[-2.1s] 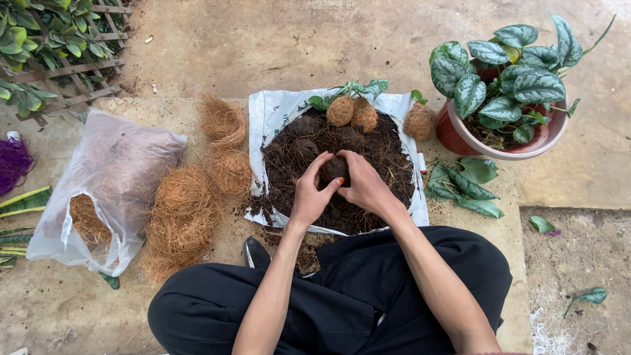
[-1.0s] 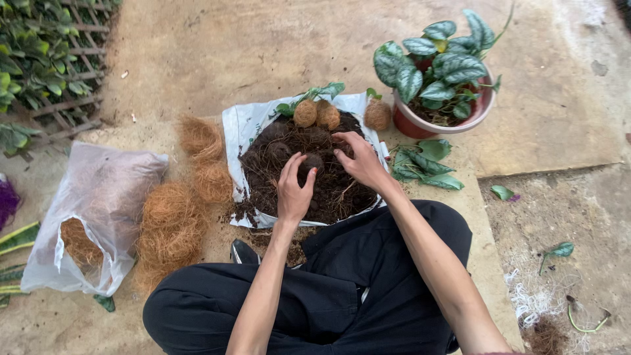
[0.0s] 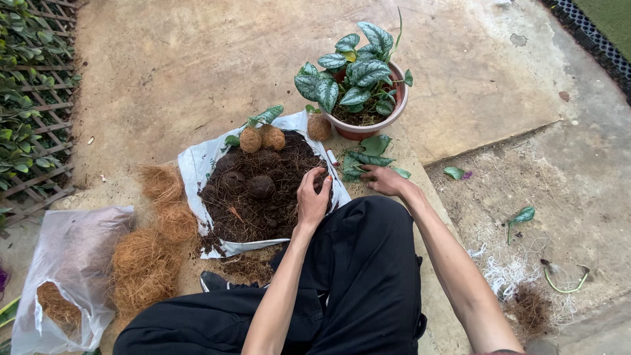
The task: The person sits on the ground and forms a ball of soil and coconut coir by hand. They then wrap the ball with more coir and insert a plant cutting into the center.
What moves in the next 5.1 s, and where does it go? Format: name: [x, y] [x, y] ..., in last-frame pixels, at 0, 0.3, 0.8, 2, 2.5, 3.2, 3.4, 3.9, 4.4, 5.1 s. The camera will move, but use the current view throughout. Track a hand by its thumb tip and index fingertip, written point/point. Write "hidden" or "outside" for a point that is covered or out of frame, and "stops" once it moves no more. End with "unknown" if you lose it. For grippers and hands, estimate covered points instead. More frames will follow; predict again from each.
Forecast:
dark soil ball: [260, 186] [260, 186] [260, 186] [240, 191] [234, 202] [235, 199] [234, 197] [236, 195] [233, 197] [230, 196]
two-leaf plant cutting: [363, 170] [363, 170] [353, 168] [255, 182] [235, 203] [232, 190] [228, 189] [229, 185] [227, 185] [222, 180]
left hand: [328, 179]/[322, 170] [321, 179]/[316, 169] [322, 181]/[317, 170] [253, 191]/[231, 181] [237, 203]/[234, 189] [240, 201]/[240, 191] [235, 199]/[241, 191] [236, 198]/[240, 185] [225, 193]/[233, 184] [218, 192]/[223, 184]
right hand: [369, 185]/[361, 177] [366, 176]/[361, 166] [367, 172]/[363, 161] [263, 177]/[259, 167] [245, 192]/[243, 186] [240, 209]/[240, 188] [239, 206]/[240, 187] [241, 198]/[240, 182] [240, 198]/[238, 181] [241, 197]/[238, 190]

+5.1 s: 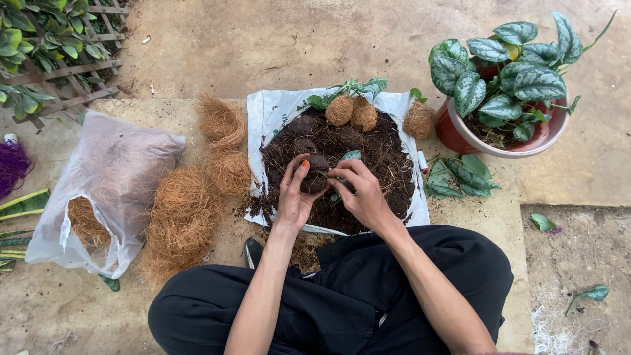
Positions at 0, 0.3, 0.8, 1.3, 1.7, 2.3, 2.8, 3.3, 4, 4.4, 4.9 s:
dark soil ball: [314, 174] [319, 175] [317, 175] [316, 179] [310, 181] [307, 174] [320, 182] [334, 195] [335, 180] [312, 184] [312, 186]
two-leaf plant cutting: [343, 172] [346, 169] [344, 169] [342, 167] [341, 169] [334, 176] [333, 157] [351, 150] [334, 149] [302, 150] [285, 157]
left hand: [305, 166]/[308, 155] [313, 170]/[314, 158] [310, 170]/[311, 159] [307, 173]/[308, 164] [309, 172]/[302, 166] [305, 168]/[298, 160] [333, 185]/[318, 176] [355, 200]/[345, 195] [322, 176]/[324, 159] [288, 170]/[311, 163] [298, 174]/[306, 163]
right hand: [331, 183]/[331, 173] [335, 182]/[334, 173] [330, 182]/[333, 174] [329, 191]/[324, 177] [322, 201]/[318, 182] [345, 183]/[337, 181] [347, 163]/[307, 172] [350, 170]/[332, 171] [322, 179]/[325, 166] [300, 196]/[314, 164] [306, 191]/[313, 163]

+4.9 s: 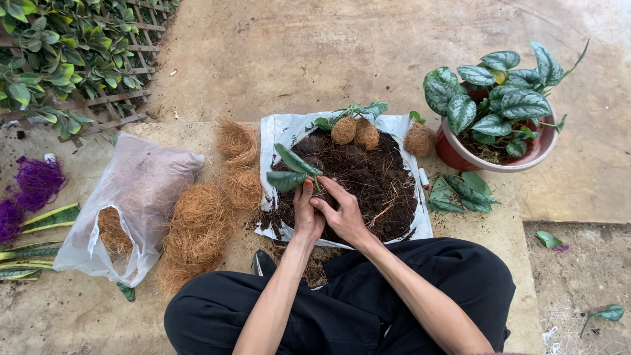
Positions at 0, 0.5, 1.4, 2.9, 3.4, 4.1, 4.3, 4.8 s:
dark soil ball: [319, 197] [323, 191] [321, 194] [328, 183] [307, 184] [320, 193] [319, 193] [340, 200]
two-leaf plant cutting: [295, 171] [303, 164] [301, 166] [319, 153] [285, 161] [306, 163] [305, 163] [335, 174]
left hand: [306, 185]/[314, 176] [307, 180]/[316, 174] [321, 187]/[320, 178] [333, 184]/[328, 168] [310, 180]/[304, 167] [326, 195]/[324, 181] [328, 196]/[324, 182] [354, 202]/[347, 185]
right hand: [313, 201]/[320, 176] [318, 196]/[331, 169] [327, 193]/[325, 178] [341, 176]/[332, 164] [332, 198]/[330, 188] [333, 208]/[340, 191] [333, 207]/[341, 182] [358, 175]/[335, 178]

